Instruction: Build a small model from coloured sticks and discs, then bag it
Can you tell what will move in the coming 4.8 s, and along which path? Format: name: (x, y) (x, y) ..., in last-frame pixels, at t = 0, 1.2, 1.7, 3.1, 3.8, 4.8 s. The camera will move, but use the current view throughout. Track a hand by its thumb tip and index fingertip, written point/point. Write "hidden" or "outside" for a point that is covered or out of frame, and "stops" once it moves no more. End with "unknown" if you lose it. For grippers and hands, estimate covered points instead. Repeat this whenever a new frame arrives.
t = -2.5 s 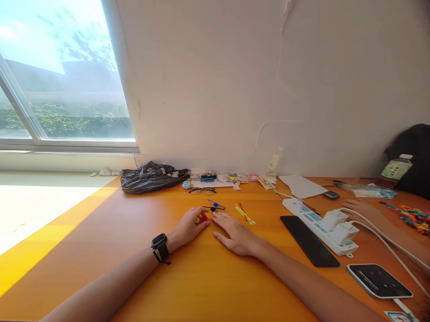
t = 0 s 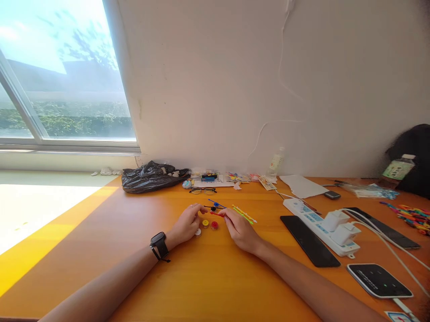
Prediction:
yellow disc: (206, 223) (203, 222) hidden (197, 217) (197, 216) hidden
white disc: (198, 232) hidden hidden (191, 222) (192, 220) hidden
left hand: (202, 219)/(209, 213) (207, 222)/(207, 224) (199, 210)/(198, 217) (195, 209)/(197, 211) (202, 215)/(199, 215) (213, 225)/(217, 220)

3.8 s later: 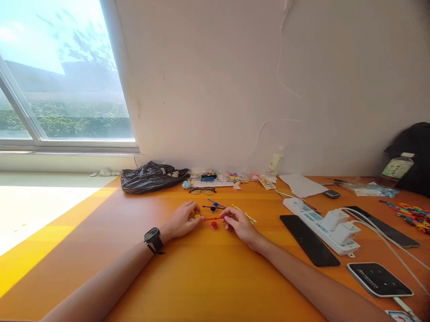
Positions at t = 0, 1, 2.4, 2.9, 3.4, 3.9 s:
left hand: (202, 215)/(198, 216) (213, 225)/(217, 220) (213, 228)/(212, 231) (213, 228)/(214, 230) (211, 225)/(216, 210) (214, 229)/(217, 220)
right hand: (223, 217)/(222, 218) (222, 220)/(221, 220) (220, 222)/(218, 225) (220, 223)/(218, 225) (226, 209)/(223, 211) (233, 202)/(228, 211)

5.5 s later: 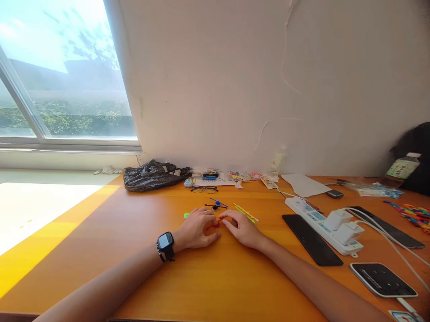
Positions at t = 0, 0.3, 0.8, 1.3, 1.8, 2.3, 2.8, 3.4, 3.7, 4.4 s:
right hand: (224, 220)/(219, 219) (224, 220)/(220, 220) (222, 222)/(217, 221) (221, 225)/(216, 219) (225, 222)/(215, 213) (227, 220)/(218, 208) (227, 224)/(217, 215) (228, 209)/(223, 214) (229, 208)/(228, 212) (232, 207)/(231, 211)

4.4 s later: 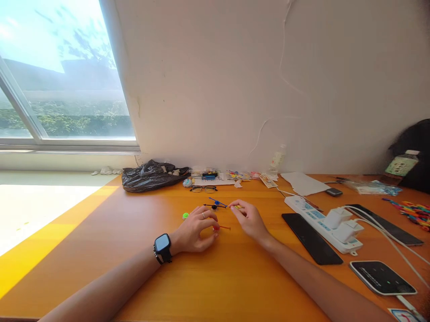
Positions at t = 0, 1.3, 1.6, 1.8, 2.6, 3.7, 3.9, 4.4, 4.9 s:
red stick: (222, 227) (218, 215) (214, 211) (211, 209) stops
red disc: (216, 227) (213, 215) (211, 212) stops
green stick: (243, 213) (243, 213) (243, 213) (243, 213) (235, 207) (241, 194) (239, 195) (238, 193) (226, 198)
green disc: (185, 216) (185, 216) hidden hidden hidden hidden hidden hidden (209, 220)
yellow stick: (246, 212) (246, 212) (246, 212) (246, 212) (236, 204) (236, 210) stops
left hand: (216, 234)/(219, 232) (212, 226)/(215, 227) unknown
right hand: (231, 207)/(230, 210) (240, 201)/(241, 205) (242, 209)/(242, 210) (245, 212)/(246, 211) (242, 211)/(242, 211) (244, 198)/(240, 194) (244, 197)/(240, 196) (245, 196)/(241, 197) (233, 205)/(230, 198)

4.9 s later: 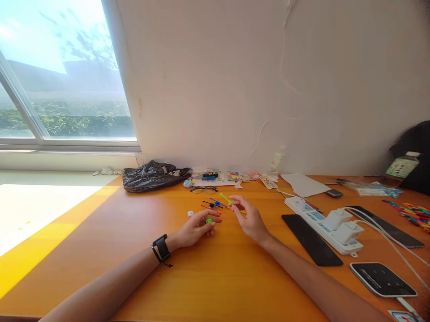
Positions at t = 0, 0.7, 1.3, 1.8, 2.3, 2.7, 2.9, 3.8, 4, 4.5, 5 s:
green stick: (226, 199) (207, 225) (208, 229) (208, 232) (214, 228) (213, 227) (213, 224) (215, 216) stops
green disc: (209, 221) (209, 222) (210, 227) (210, 227) (211, 226) (212, 226) (214, 227) (214, 215) stops
left hand: (217, 223)/(220, 218) (220, 234)/(222, 222) (222, 235)/(229, 225) (214, 223)/(225, 224) (221, 230)/(229, 224) (215, 231)/(224, 216) (218, 230)/(228, 220) (214, 215)/(217, 213) stops
right hand: (233, 206)/(230, 199) (218, 225)/(217, 228) (220, 229)/(217, 231) (220, 229)/(217, 231) (221, 228)/(218, 231) (222, 228)/(218, 232) (222, 227)/(219, 231) (229, 215)/(228, 224) (232, 212)/(242, 233) (233, 209)/(237, 233) (227, 216)/(224, 210)

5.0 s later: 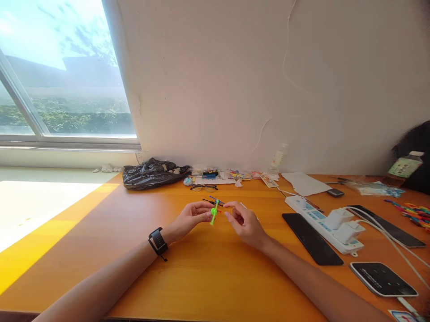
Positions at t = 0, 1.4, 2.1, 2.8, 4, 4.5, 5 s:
green disc: (214, 211) (223, 211) (220, 210) stops
left hand: (215, 215)/(217, 210) (202, 215)/(205, 212) (206, 216)/(210, 208) (206, 216)/(211, 210) (210, 219)/(212, 219) (212, 221)/(215, 221) (212, 223)/(217, 220)
right hand: (227, 214)/(224, 209) (231, 209)/(230, 212) (228, 213)/(229, 214) (223, 223)/(221, 219) (226, 220)/(218, 212) stops

